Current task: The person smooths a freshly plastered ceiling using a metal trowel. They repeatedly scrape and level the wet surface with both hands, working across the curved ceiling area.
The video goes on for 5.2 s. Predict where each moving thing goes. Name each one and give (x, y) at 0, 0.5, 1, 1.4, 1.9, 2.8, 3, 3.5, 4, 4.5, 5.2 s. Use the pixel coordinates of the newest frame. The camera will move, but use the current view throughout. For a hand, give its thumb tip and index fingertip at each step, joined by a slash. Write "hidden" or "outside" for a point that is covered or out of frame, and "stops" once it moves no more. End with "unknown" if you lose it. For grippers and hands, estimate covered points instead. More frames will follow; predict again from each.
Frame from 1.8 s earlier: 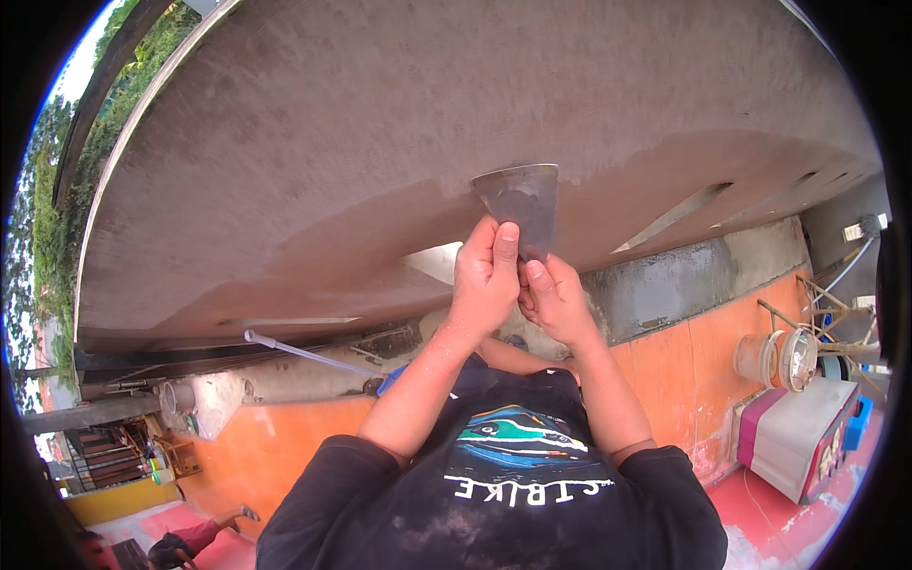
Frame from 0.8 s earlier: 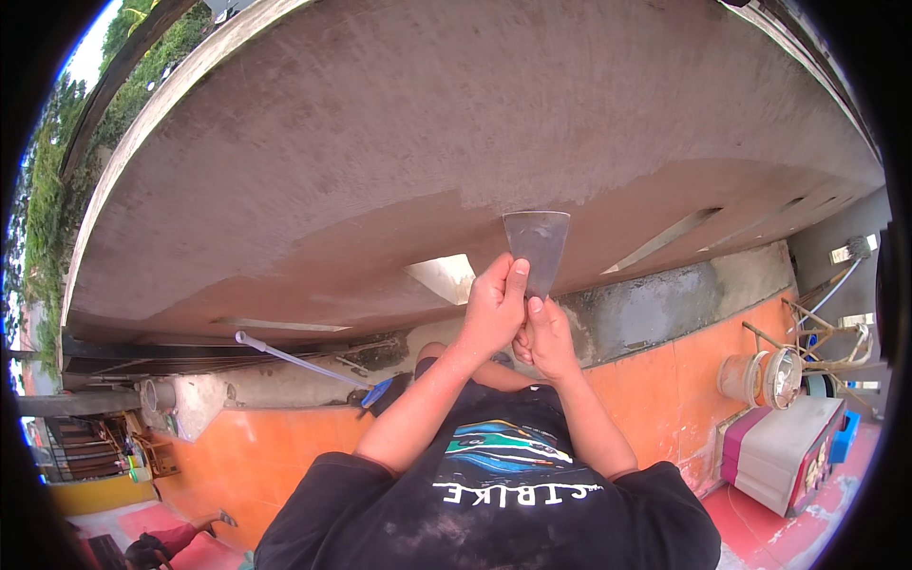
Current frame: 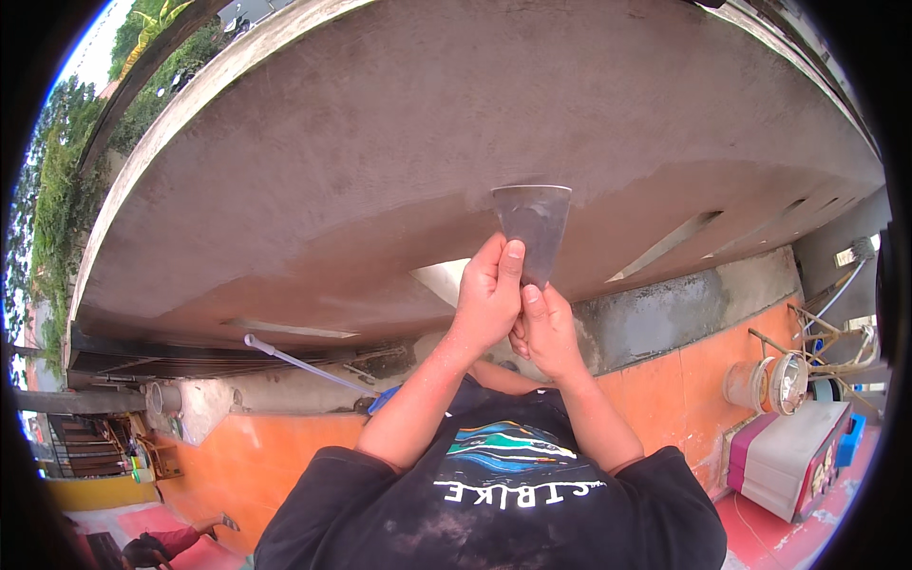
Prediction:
metal putty knife scraper: (536, 241) (533, 237) (527, 263) (525, 268) (528, 271) (516, 263) (519, 262) (534, 265) (528, 258) (538, 264) (545, 238)
left hand: (513, 249)/(515, 274) (512, 246)/(516, 272) (512, 259)/(519, 281) (512, 267)/(521, 283) (514, 257)/(532, 273) (502, 252)/(518, 276) (506, 248)/(520, 274) (521, 246)/(539, 277) (515, 233)/(531, 265) (525, 255)/(541, 279) (535, 226)/(552, 253)
right hand: (532, 288)/(512, 299) (526, 289)/(503, 297) (521, 305)/(507, 320) (523, 305)/(508, 320) (523, 303)/(514, 322) (520, 316)/(492, 304) (525, 314)/(493, 300) (540, 320)/(507, 310) (532, 305)/(500, 309) (543, 322)/(511, 313) (548, 305)/(512, 294)

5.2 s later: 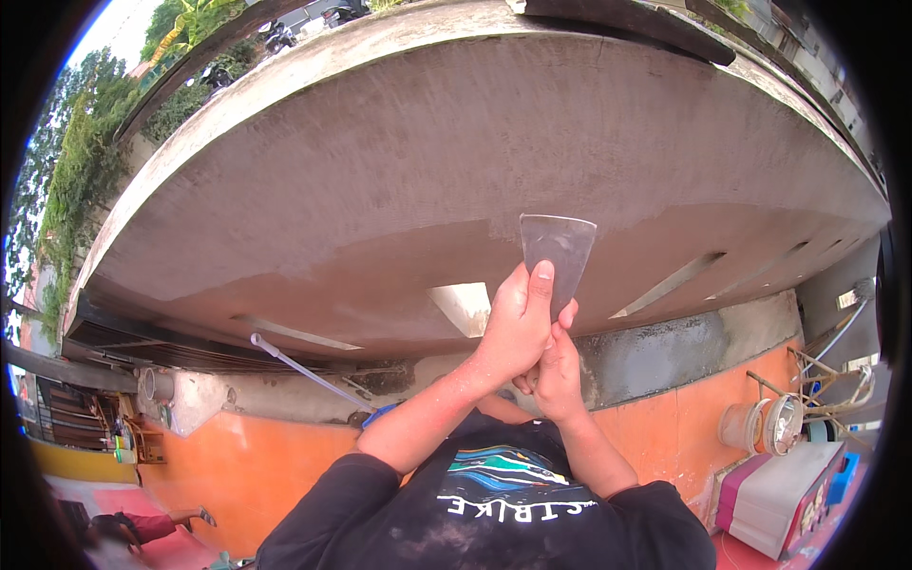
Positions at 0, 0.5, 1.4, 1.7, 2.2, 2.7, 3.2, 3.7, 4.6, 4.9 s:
metal putty knife scraper: (557, 268) (543, 285) (544, 284) (543, 282) (542, 247) (548, 285) (553, 257) (551, 217) (564, 255) (541, 285)
left hand: (550, 256)/(562, 282) (535, 266)/(547, 292) (534, 274)/(545, 296) (535, 271)/(545, 295) (534, 242)/(544, 269) (537, 279)/(551, 301) (542, 243)/(556, 272) (533, 227)/(548, 256) (550, 243)/(564, 273) (530, 276)/(544, 301)
right hand: (555, 331)/(522, 318) (538, 333)/(509, 326) (535, 336)/(506, 330) (539, 334)/(507, 330) (532, 307)/(502, 311) (546, 333)/(522, 341) (548, 310)/(524, 322) (546, 294)/(512, 291) (558, 315)/(524, 315) (541, 336)/(513, 339)

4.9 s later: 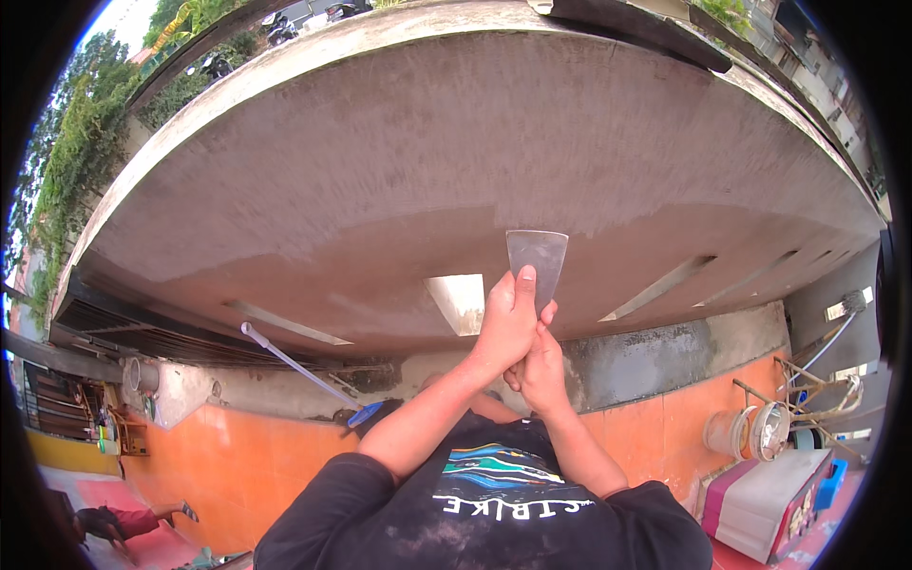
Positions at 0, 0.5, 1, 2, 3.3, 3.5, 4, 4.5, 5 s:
metal putty knife scraper: (540, 276) (564, 214) (539, 272) (564, 207) (541, 281) (539, 272) (546, 278) (563, 206) (536, 276)
left hand: (531, 266)/(542, 291) (548, 213)/(561, 241) (533, 252)/(544, 279) (549, 215)/(561, 244) (531, 269)/(542, 297) (533, 248)/(541, 279) (538, 266)/(548, 292) (547, 215)/(558, 247) (529, 258)/(537, 287)
right hand: (538, 327)/(510, 330) (555, 290)/(520, 289) (532, 315)/(510, 327) (553, 289)/(518, 280) (535, 330)/(509, 337) (530, 313)/(506, 322) (540, 327)/(515, 337) (550, 293)/(518, 283) (524, 319)/(499, 318)

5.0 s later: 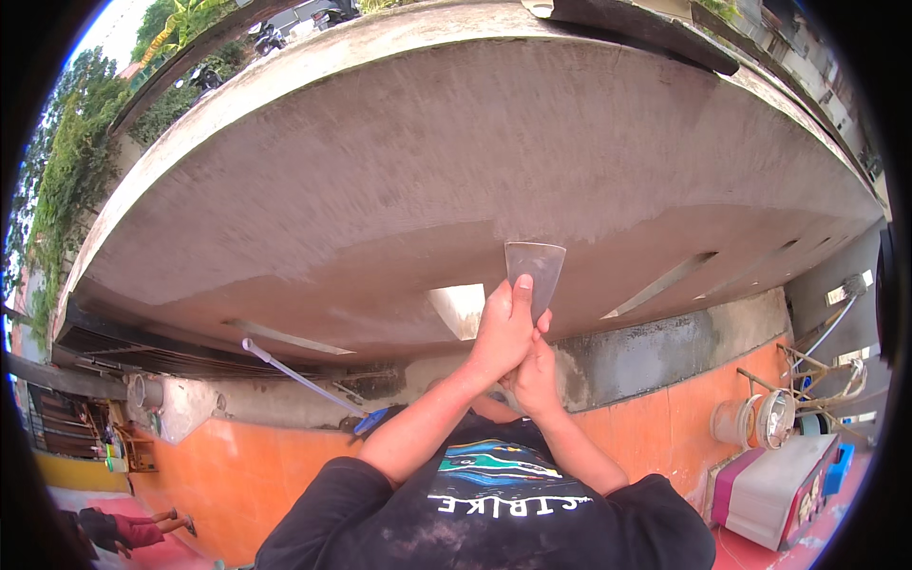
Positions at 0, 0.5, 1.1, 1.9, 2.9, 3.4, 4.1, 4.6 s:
metal putty knife scraper: (537, 285) (545, 302) (550, 249) (546, 294) (529, 288) (537, 294) (537, 291) (558, 259)
left hand: (530, 269)/(539, 296) (536, 284)/(556, 299) (528, 246)/(550, 273) (537, 272)/(551, 297) (523, 275)/(534, 299) (530, 277)/(545, 300) (530, 273)/(545, 298) (546, 247)/(560, 276)
right hand: (527, 328)/(501, 327) (539, 341)/(520, 343) (535, 316)/(507, 318) (535, 337)/(507, 335) (522, 330)/(501, 340) (531, 336)/(508, 352) (533, 335)/(509, 347) (547, 317)/(516, 313)

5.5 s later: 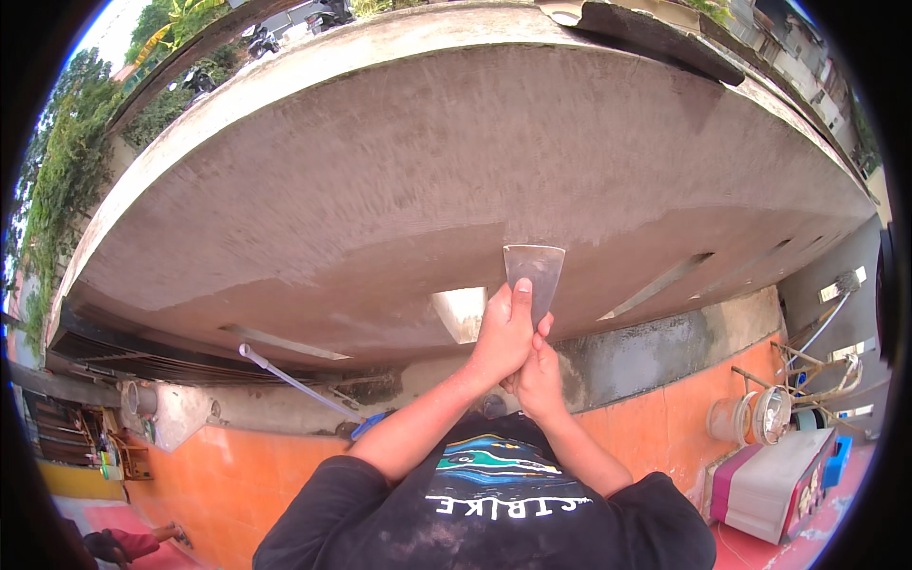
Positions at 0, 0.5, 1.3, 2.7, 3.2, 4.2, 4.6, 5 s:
metal putty knife scraper: (536, 288) (537, 296) (535, 292) (533, 295) (542, 308) (531, 293) (540, 282) (535, 269)
left hand: (529, 274)/(542, 300) (530, 281)/(544, 305) (527, 277)/(542, 301) (525, 282)/(540, 297) (535, 293)/(552, 310) (524, 275)/(537, 293) (533, 267)/(548, 288) (526, 251)/(541, 275)
right hand: (528, 331)/(507, 348) (529, 338)/(511, 352) (527, 336)/(506, 343) (524, 334)/(502, 347) (535, 343)/(513, 355) (519, 327)/(501, 343) (530, 329)/(509, 344) (525, 319)/(499, 320)

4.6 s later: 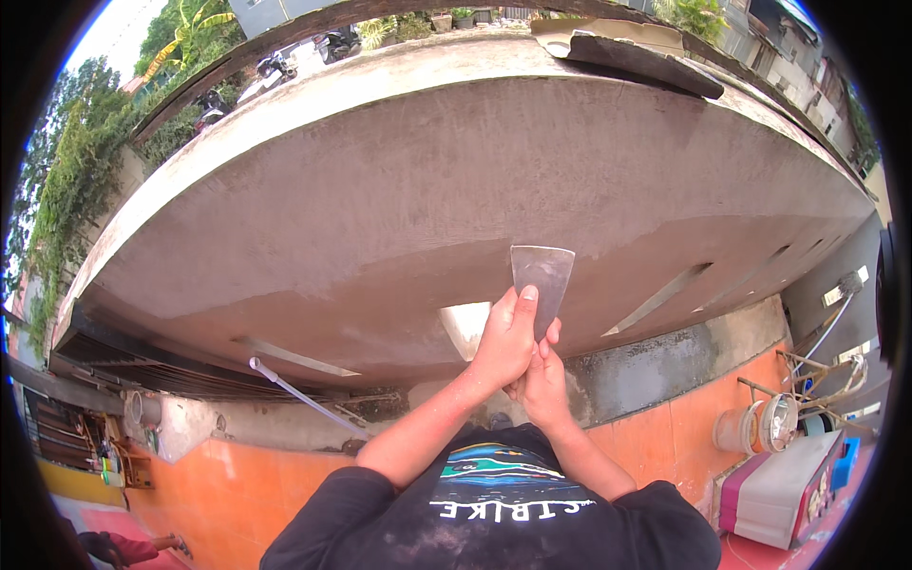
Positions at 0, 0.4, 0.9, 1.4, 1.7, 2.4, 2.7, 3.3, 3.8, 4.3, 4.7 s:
metal putty knife scraper: (543, 295) (538, 283) (538, 301) (550, 298) (542, 297) (546, 295) (561, 242) (576, 334) (543, 314) (531, 318) (531, 319)
left hand: (536, 280)/(551, 300) (529, 265)/(544, 288) (529, 291)/(544, 309) (540, 282)/(556, 304) (534, 283)/(547, 307) (537, 281)/(550, 306) (540, 245)/(563, 265) (467, 465)/(474, 453) (471, 387)/(474, 375) (526, 313)/(549, 328) (525, 312)/(546, 344)
right hand: (534, 340)/(515, 355) (530, 330)/(505, 332) (532, 349)/(506, 355) (546, 343)/(516, 343) (536, 341)/(509, 343) (535, 337)/(514, 350) (551, 311)/(528, 324) (564, 373)/(561, 376) (547, 354)/(531, 350) (533, 356)/(516, 355) (530, 358)/(512, 356)

